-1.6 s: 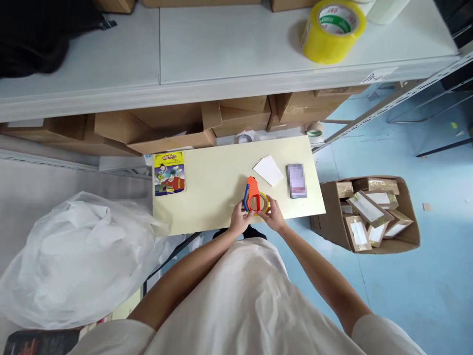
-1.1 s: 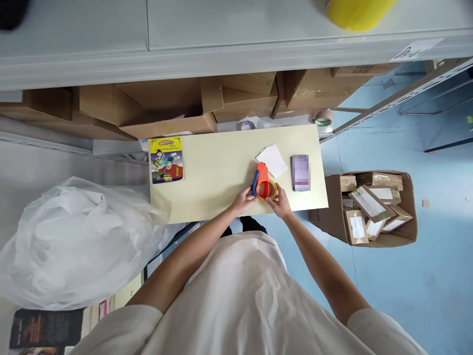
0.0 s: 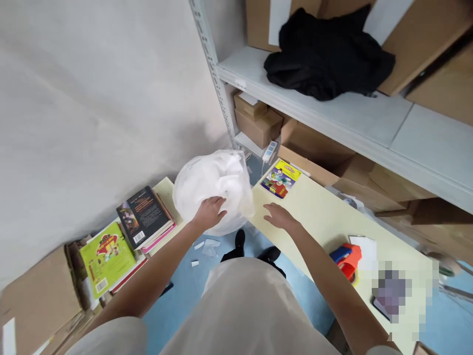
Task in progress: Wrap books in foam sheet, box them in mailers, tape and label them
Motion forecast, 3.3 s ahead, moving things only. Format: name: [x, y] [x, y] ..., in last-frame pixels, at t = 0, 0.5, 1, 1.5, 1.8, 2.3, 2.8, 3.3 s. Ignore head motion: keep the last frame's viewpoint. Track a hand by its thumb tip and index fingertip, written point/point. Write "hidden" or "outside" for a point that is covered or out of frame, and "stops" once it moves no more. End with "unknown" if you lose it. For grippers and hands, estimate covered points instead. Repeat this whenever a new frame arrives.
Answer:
white foam sheet: hidden [224, 167] [192, 159] [172, 139] [212, 103] [265, 183] [260, 221] [270, 234]
left hand: [225, 212]/[228, 201] [216, 208]/[217, 198] [231, 201]/[233, 188] [196, 175]/[175, 160] [190, 167]/[194, 165] [197, 183]/[202, 166] [206, 184]/[211, 181] [237, 197]/[242, 200]
right hand: [265, 217]/[261, 209] [232, 169]/[229, 160] [190, 153]/[194, 156] [170, 104]/[183, 108] [181, 24]/[195, 36] [396, 181]/[397, 187] [348, 251]/[358, 251] [324, 279]/[319, 273]

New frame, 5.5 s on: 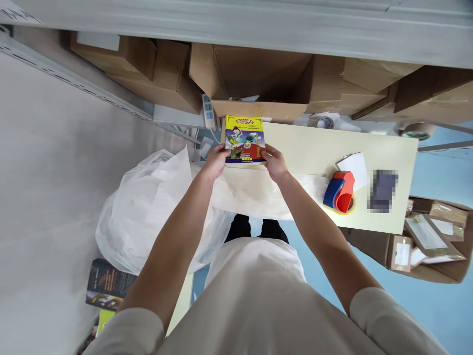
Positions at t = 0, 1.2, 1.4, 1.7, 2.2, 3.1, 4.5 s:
white foam sheet: [259, 192] [259, 192] [259, 192] [260, 193] [279, 196] [260, 190] [294, 189]
yellow and purple cartoon book: [245, 139] [300, 196] [299, 195] [300, 195] [314, 197] [287, 191] [311, 189]
right hand: [261, 149]/[261, 144] [310, 216]/[319, 204] [307, 213]/[319, 202] [306, 208]/[310, 205] [324, 210]/[324, 207] [278, 204]/[276, 193] [299, 201]/[305, 192]

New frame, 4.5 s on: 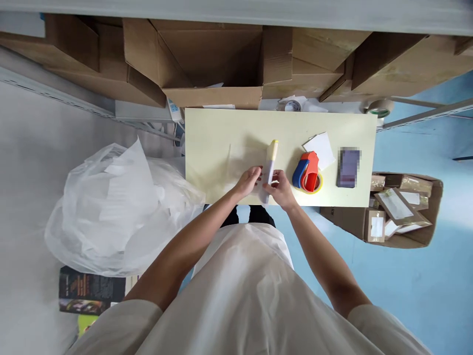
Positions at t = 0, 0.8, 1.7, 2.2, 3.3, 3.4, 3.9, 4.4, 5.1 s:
white foam sheet: [255, 173] [250, 173] [211, 136] stops
yellow and purple cartoon book: [271, 171] [251, 170] [212, 133] stops
left hand: [261, 168]/[264, 173] [238, 180]/[229, 170] [207, 148]/[197, 139] [213, 165]/[203, 153] [167, 351]/[165, 336] outside outside outside outside
right hand: [263, 184]/[270, 176] [264, 187]/[266, 177] [228, 152]/[225, 141] [236, 166]/[237, 152] [159, 304]/[162, 295] [158, 332]/[160, 325] outside outside outside

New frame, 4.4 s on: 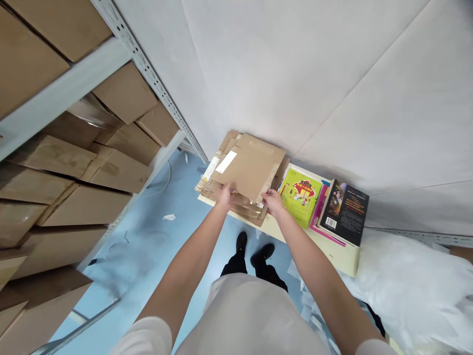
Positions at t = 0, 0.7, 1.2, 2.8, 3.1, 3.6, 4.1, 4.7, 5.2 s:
brown cardboard mailer box with white label: [247, 168] [248, 162] [236, 154] hidden outside outside outside outside outside
left hand: [231, 182]/[229, 183] [228, 178]/[222, 176] [209, 173]/[202, 172] outside outside outside outside outside outside
right hand: [260, 193]/[264, 194] [253, 213]/[251, 198] [249, 221]/[246, 204] outside outside outside outside outside outside

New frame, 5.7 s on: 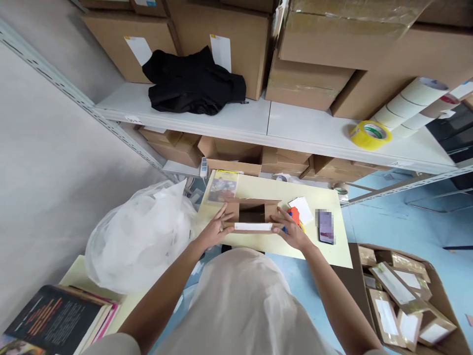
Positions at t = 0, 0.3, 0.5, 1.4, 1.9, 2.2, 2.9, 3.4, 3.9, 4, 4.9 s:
orange and blue tape dispenser: [294, 218] [294, 218] [294, 218] [291, 219] [292, 220] [301, 212] [260, 228] [259, 229] [258, 226] [257, 224] [262, 218]
brown cardboard mailer box with white label: [252, 216] [251, 215] [252, 214] [255, 217] [256, 218] [255, 220] [251, 226] [251, 226] [251, 226] [251, 226] [258, 224]
left hand: [233, 227]/[235, 214] [233, 219]/[225, 199] [233, 217]/[220, 195] [245, 232]/[249, 213] [246, 234]/[249, 213] [246, 235]/[249, 214] [253, 206]/[257, 206] [239, 208]/[238, 215] [228, 210]/[229, 215] [231, 212]/[233, 216] [241, 236]/[248, 197]
right hand: [273, 231]/[270, 218] [272, 222]/[283, 199] [274, 220]/[276, 197] [294, 225]/[292, 219] [285, 227]/[288, 227] [327, 208]/[319, 217] [283, 211]/[289, 219] [278, 216]/[286, 223] [273, 213]/[282, 223] [273, 214]/[281, 222] [270, 216]/[285, 225]

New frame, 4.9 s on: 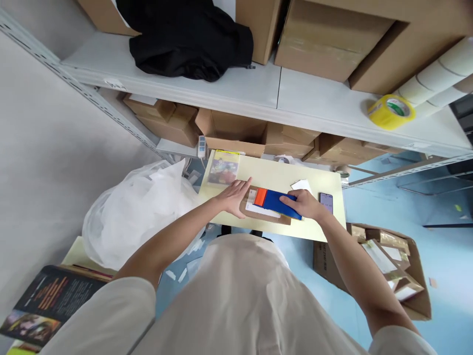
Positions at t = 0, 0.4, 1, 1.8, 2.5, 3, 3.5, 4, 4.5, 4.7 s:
orange and blue tape dispenser: [277, 202] [313, 209] [313, 204] [330, 202] [306, 213] [307, 218] stops
brown cardboard mailer box with white label: [265, 207] [264, 203] [261, 201] [259, 200] [261, 201] [263, 200] [260, 200] [259, 198] [263, 204] [264, 200]
left hand: [245, 219]/[253, 180] [240, 217]/[249, 182] [293, 222]/[288, 188] [290, 217]/[286, 212] [246, 198]/[228, 183] [242, 207]/[234, 189] unknown
right hand: [279, 199]/[293, 209] [314, 206]/[323, 214] [308, 204]/[315, 209] [296, 204]/[298, 205] [298, 224]/[295, 216] unknown

